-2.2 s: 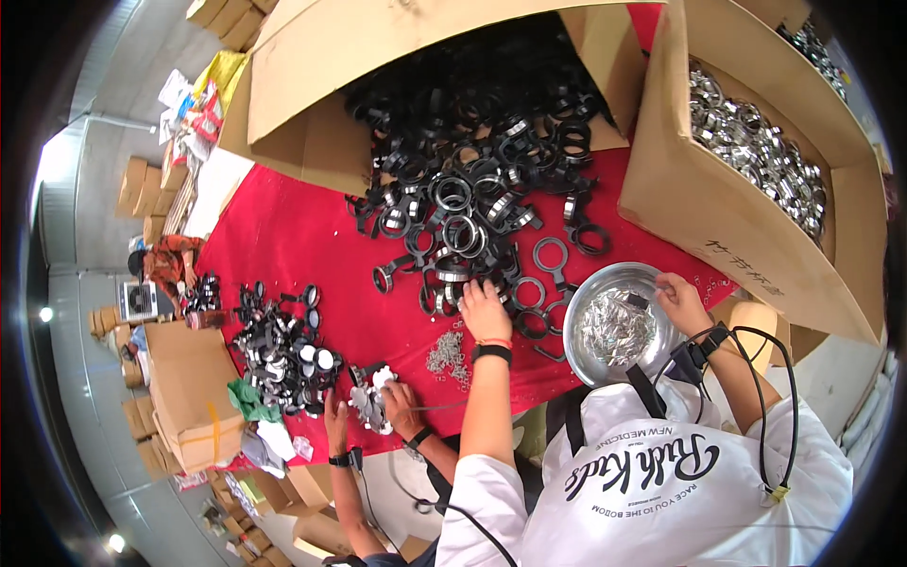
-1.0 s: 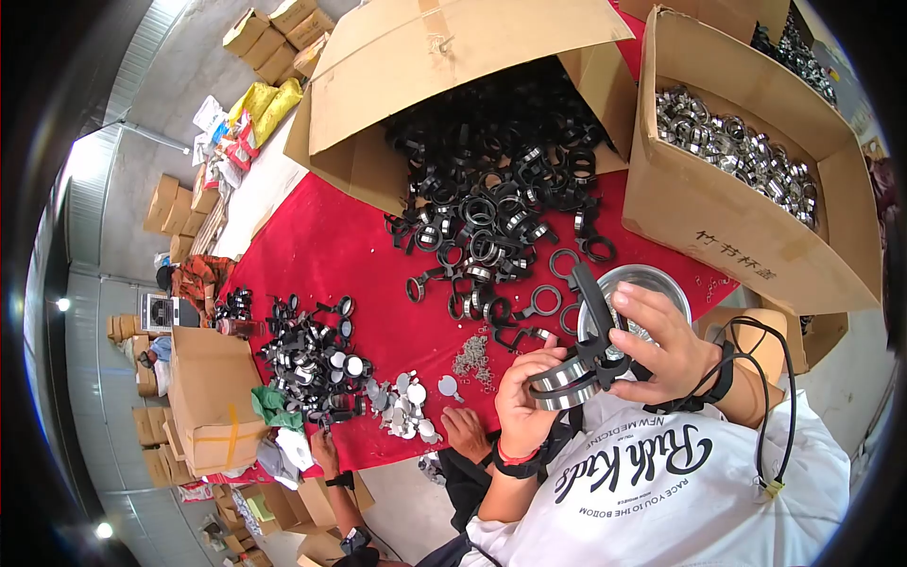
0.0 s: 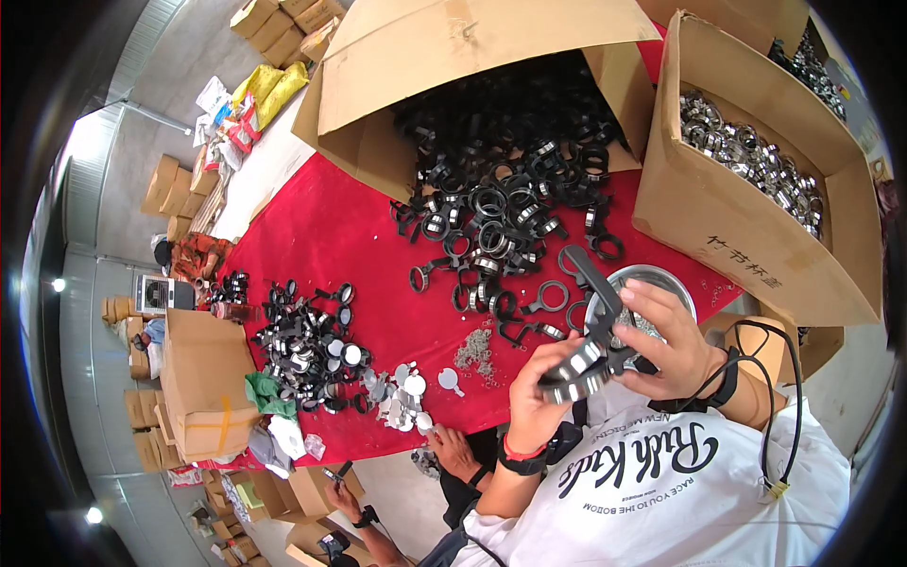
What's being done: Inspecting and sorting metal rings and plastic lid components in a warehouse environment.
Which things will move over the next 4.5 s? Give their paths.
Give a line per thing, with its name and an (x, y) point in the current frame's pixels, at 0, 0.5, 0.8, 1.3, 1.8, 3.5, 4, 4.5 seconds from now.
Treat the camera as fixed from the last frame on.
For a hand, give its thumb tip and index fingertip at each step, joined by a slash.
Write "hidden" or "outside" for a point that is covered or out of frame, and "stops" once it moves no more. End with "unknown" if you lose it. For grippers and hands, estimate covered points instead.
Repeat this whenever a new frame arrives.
black handled lid rings with steel bands: (581, 366) (554, 267) hidden hidden hidden hidden hidden hidden
bunch of black handled lid rings with steel bands: hidden hidden (480, 292) (467, 281) (587, 295) (660, 361) (666, 362) (636, 344)
left hand: (579, 387)/(563, 354) (542, 278)/(534, 268) (494, 296)/(458, 302) (455, 274)/(462, 276) (585, 307)/(571, 287) (649, 404)/(658, 403) (655, 406)/(661, 403) (647, 372)/(622, 365)
right hand: (622, 371)/(618, 327) (639, 355)/(629, 323) (651, 348)/(644, 314) (651, 351)/(644, 321) (633, 313)/(624, 259) (680, 334)/(635, 353) (688, 339)/(643, 354) (655, 323)/(620, 330)

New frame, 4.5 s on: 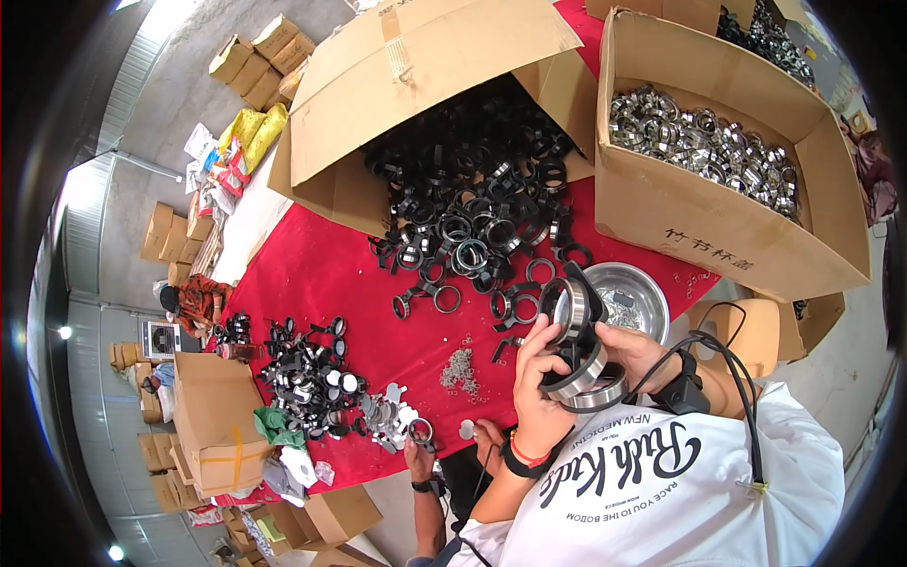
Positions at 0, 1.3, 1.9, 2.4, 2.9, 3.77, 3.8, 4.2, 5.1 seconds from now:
left hand: (595, 375)/(566, 370) (708, 442)/(711, 425) (727, 526)/(743, 523) (753, 533)/(749, 515) outside outside outside outside outside
right hand: (597, 327)/(566, 337) (669, 325)/(666, 318) (833, 428)/(814, 441) (683, 543)/(676, 538) outside outside outside outside outside

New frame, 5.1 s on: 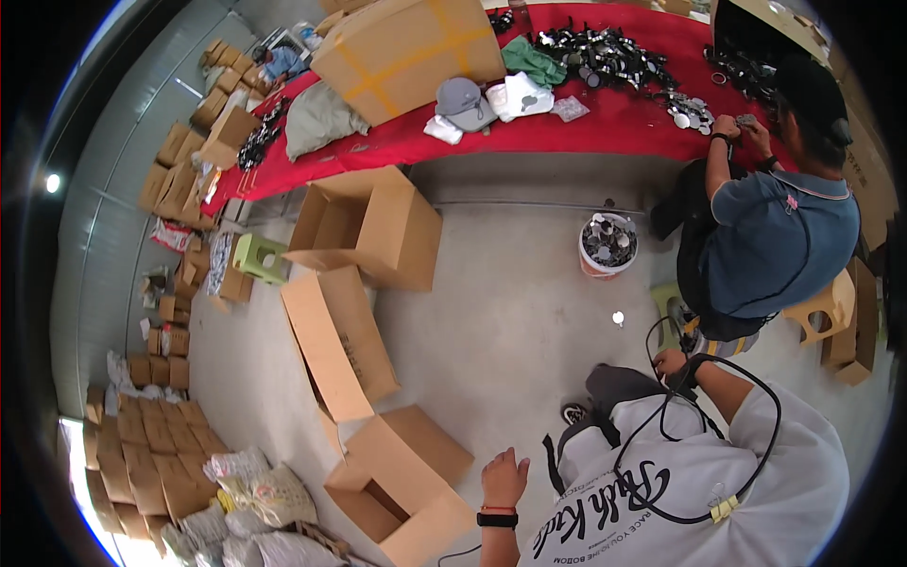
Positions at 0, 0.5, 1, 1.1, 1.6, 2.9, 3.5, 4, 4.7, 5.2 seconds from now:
left hand: (530, 459)/(515, 449) (494, 378)/(488, 369) (459, 270)/(455, 262) (455, 255)/(456, 247) (397, 191)/(397, 191) (543, 243)/(547, 230) (606, 299)/(606, 292) (710, 375)/(705, 369) (765, 359)/(759, 354) (878, 379)/(875, 375)
right hand: (658, 369)/(658, 369) (622, 324)/(624, 324) (507, 228)/(509, 231) (506, 235)/(508, 238) (533, 237)/(534, 243) (507, 430)/(505, 427) (525, 454)/(520, 453) (592, 493)/(587, 492) (776, 479)/(769, 481) (785, 486)/(779, 490)

